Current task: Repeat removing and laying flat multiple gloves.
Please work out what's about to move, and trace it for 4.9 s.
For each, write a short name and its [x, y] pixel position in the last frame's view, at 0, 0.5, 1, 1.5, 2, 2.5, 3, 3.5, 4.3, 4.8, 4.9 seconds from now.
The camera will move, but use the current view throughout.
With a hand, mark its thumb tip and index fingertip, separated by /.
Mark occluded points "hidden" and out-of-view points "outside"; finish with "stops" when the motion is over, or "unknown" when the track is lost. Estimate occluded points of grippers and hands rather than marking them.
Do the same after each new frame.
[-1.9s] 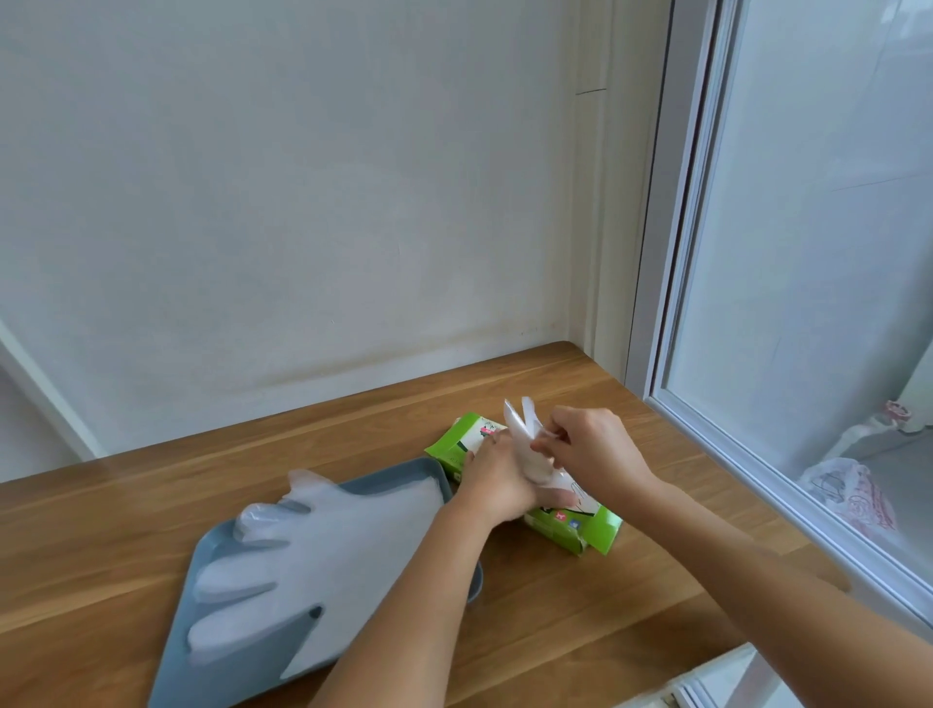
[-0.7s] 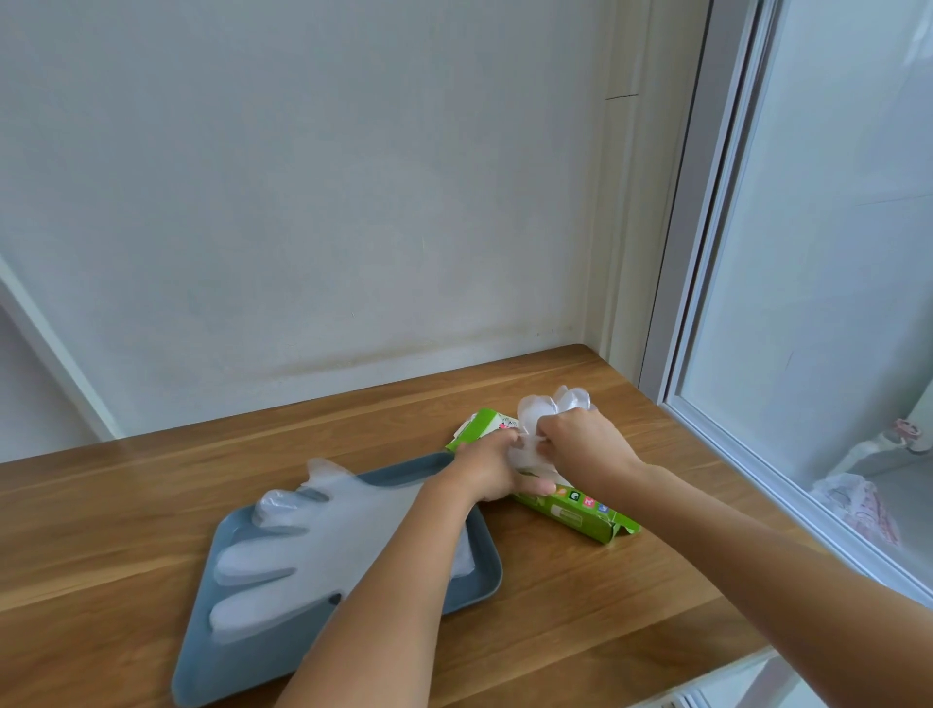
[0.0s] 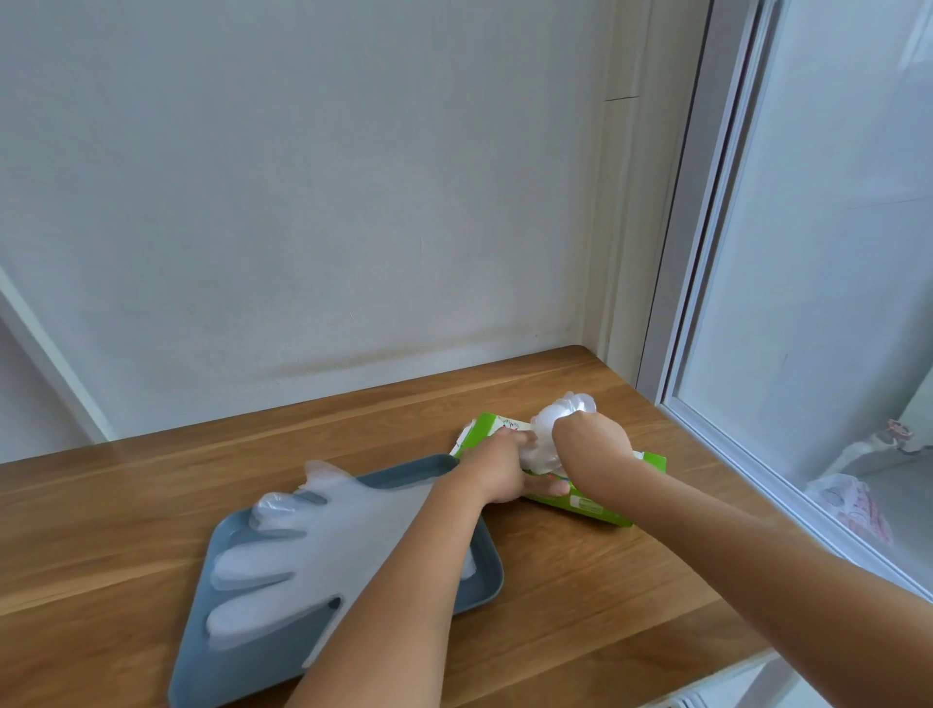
clear plastic glove: [550, 435] [540, 415] [551, 415] [590, 351] [511, 520] [303, 679] [183, 503] [226, 499] [335, 570] [360, 553] [358, 554]
left hand: [580, 492]/[546, 443] [579, 486]/[555, 436] [577, 474]/[538, 427] [503, 364]/[498, 367] [492, 460]/[499, 444] [384, 445]/[404, 450] [262, 375]/[247, 396] [265, 472]/[275, 465] [360, 497]/[377, 454] [410, 551]/[385, 491] [417, 562]/[385, 491]
right hand: [582, 448]/[572, 440] [555, 421]/[546, 417] [549, 378]/[540, 385] [551, 298]/[563, 314] [443, 386]/[487, 419] [350, 451]/[423, 456] [306, 403]/[312, 407] [384, 453]/[375, 445] [415, 549]/[412, 548] [426, 557]/[451, 571] [408, 532]/[428, 546]

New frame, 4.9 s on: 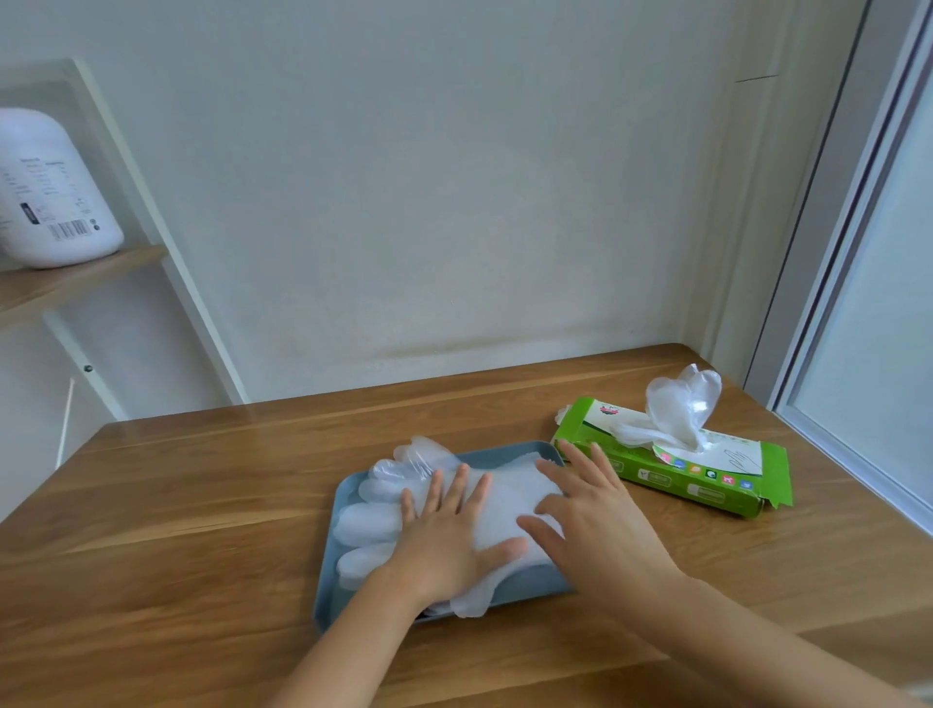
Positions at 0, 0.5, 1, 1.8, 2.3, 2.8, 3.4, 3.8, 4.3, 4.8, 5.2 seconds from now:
green glove box: [672, 458] [672, 458] [672, 458] [674, 452] [665, 456] [676, 472] [684, 471] [689, 482] [698, 487] [715, 480] [717, 481]
clear plastic glove: [493, 518] [465, 521] [475, 515] stops
clear plastic glove: hidden hidden hidden [661, 408] [654, 410] [659, 431] [672, 431] [673, 441] [684, 440] [714, 420] [720, 318]
left hand: [521, 540]/[486, 471] [472, 575]/[424, 470] [588, 439]/[567, 397] [651, 418]/[645, 416] [673, 456]/[642, 404] [681, 466]/[648, 423] [666, 449]/[660, 434] [677, 477]/[658, 427] [690, 479]/[678, 465] [704, 472]/[693, 457] [667, 424]/[675, 397]
right hand: [519, 509]/[534, 525] [503, 522]/[512, 468] [679, 419]/[701, 413] [656, 433]/[661, 438] [661, 434]/[655, 428] [654, 458]/[677, 448] [672, 452]/[674, 445] [688, 432]/[687, 440] [651, 418]/[662, 416] [683, 373]/[684, 378] [702, 264]/[693, 250]

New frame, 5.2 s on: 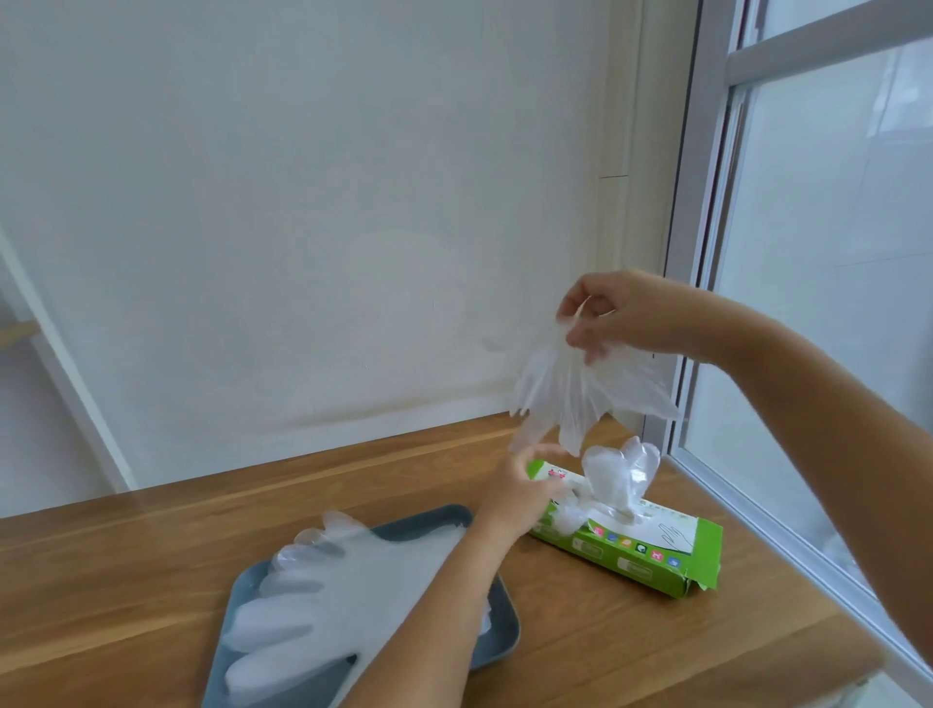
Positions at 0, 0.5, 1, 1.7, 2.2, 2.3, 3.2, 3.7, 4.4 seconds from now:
clear plastic glove: [586, 384] [531, 490] [352, 524] [320, 510] [362, 600] [363, 600] [384, 605] [367, 605] [365, 600]
left hand: [563, 480]/[569, 453] [490, 445]/[509, 418] [308, 458]/[327, 473] [294, 491]/[296, 483] [349, 660]/[320, 694] [346, 612]/[319, 659] [430, 619]/[386, 541] [356, 670]/[314, 564] [596, 517]/[574, 472]
right hand: [567, 337]/[559, 325] [492, 460]/[453, 432] [398, 456]/[399, 483] [401, 477]/[390, 471] [459, 606]/[440, 600] [457, 606]/[435, 599] [402, 592]/[389, 558] [418, 622]/[419, 548] [601, 498]/[586, 475]

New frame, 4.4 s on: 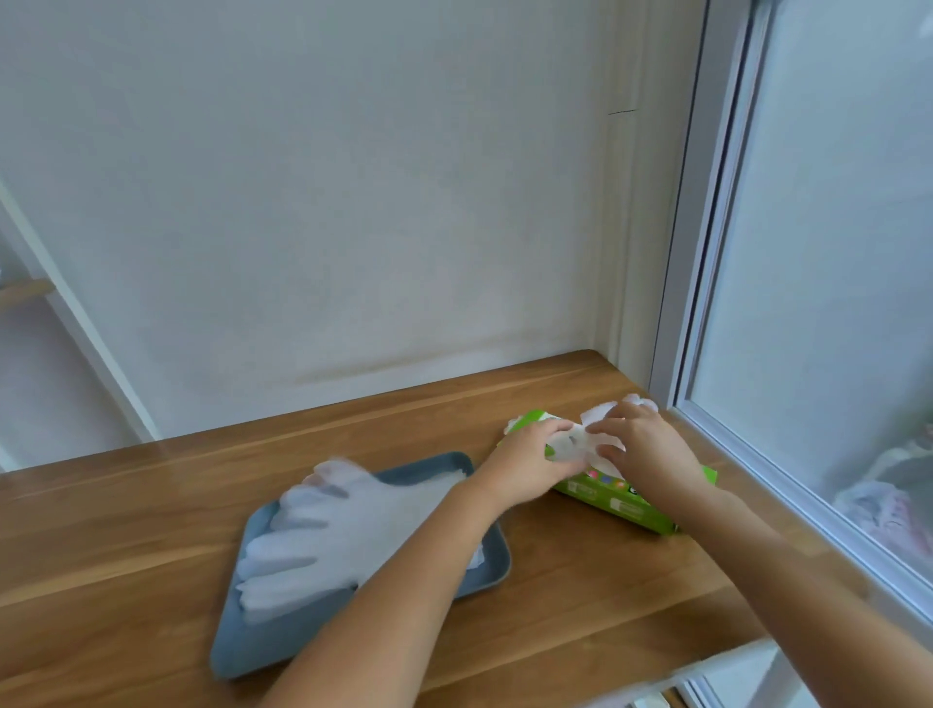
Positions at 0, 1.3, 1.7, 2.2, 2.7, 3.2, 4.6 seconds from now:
clear plastic glove: [586, 441] [602, 424] [604, 425] [598, 420] [599, 427] [588, 434] [565, 405]
left hand: [590, 460]/[572, 418] [620, 463]/[575, 425] [631, 471]/[588, 435] [631, 469]/[581, 428] [634, 475]/[598, 432] [632, 481]/[577, 426] [448, 325]/[493, 339]
right hand: [598, 443]/[584, 422] [609, 447]/[607, 445] [603, 414]/[605, 413] [581, 441]/[613, 414] [612, 438]/[615, 445] [595, 408]/[588, 417] [519, 337]/[547, 379]

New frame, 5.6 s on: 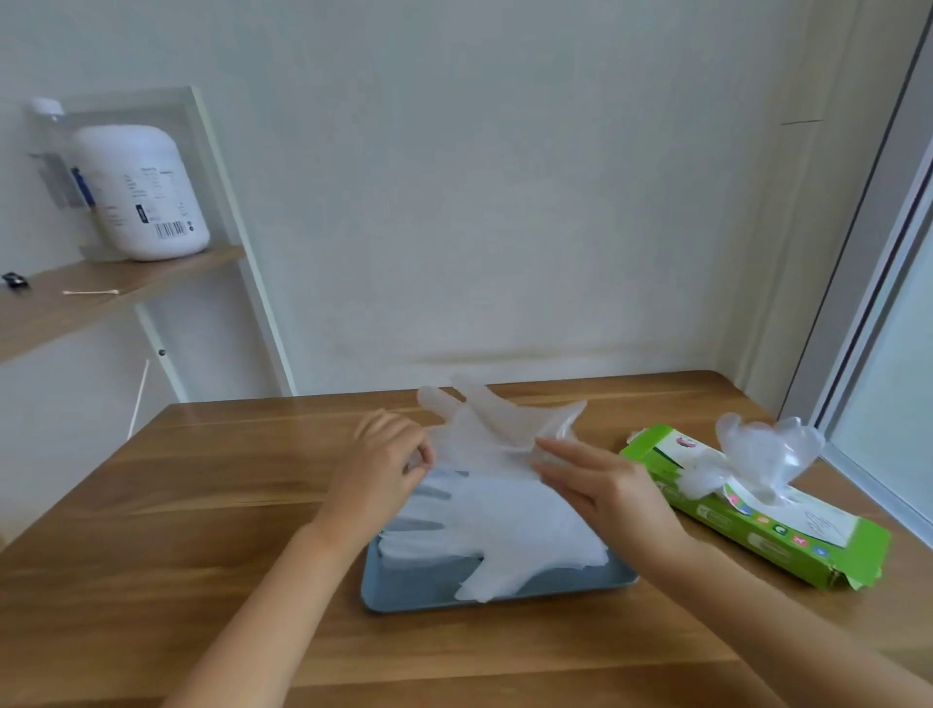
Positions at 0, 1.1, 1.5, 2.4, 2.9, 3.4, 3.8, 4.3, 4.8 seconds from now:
clear plastic glove: [488, 431] [504, 513] [508, 516] [482, 518] [492, 514] stops
clear plastic glove: hidden hidden hidden hidden hidden [735, 446] [729, 455] [724, 462] [776, 427]
left hand: [425, 473]/[425, 470] [512, 506]/[511, 461] [532, 557]/[501, 475] [474, 587]/[450, 484] [599, 445]/[583, 410] [781, 476]/[722, 455] [756, 492]/[719, 468] [780, 510]/[747, 452] [776, 515]/[712, 449]
right hand: [546, 474]/[535, 466] [552, 534]/[539, 527] [585, 491]/[609, 516] [503, 528]/[516, 473] [713, 432]/[720, 426] [720, 434]/[717, 421] [739, 449]/[736, 432] [735, 461]/[735, 457] [763, 358]/[773, 371]

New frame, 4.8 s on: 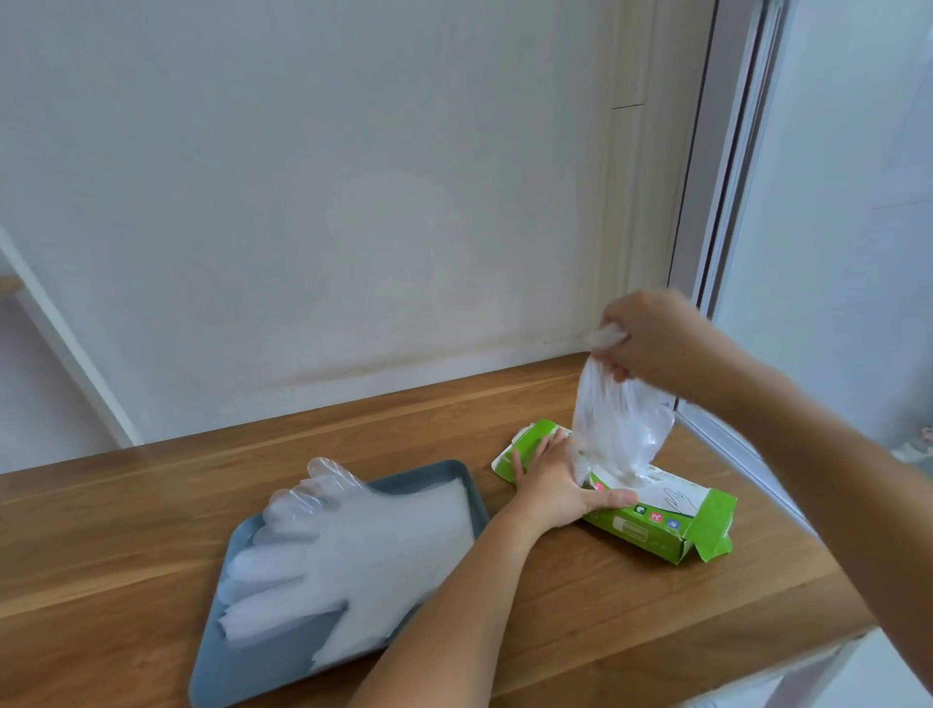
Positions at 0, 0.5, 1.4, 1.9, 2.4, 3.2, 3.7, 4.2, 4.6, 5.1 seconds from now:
clear plastic glove: [620, 413] [620, 430] [412, 523] [324, 425] [353, 540] [371, 546] [378, 539] [367, 541] [372, 548] [367, 554]
left hand: [636, 495]/[583, 434] [567, 376]/[585, 380] [354, 476]/[357, 484] [278, 424]/[263, 426] [299, 587]/[294, 569] [363, 531]/[388, 492] [368, 531]/[382, 489] [376, 545]/[362, 495] [390, 565]/[363, 500] [372, 594]/[325, 519]
right hand: [603, 345]/[612, 358] [524, 345]/[527, 349] [417, 467]/[417, 441] [388, 404]/[376, 400] [407, 575]/[393, 572] [374, 588]/[352, 541] [333, 610]/[343, 613] [360, 557]/[359, 568] [381, 608]/[387, 515] [390, 554]/[404, 491]

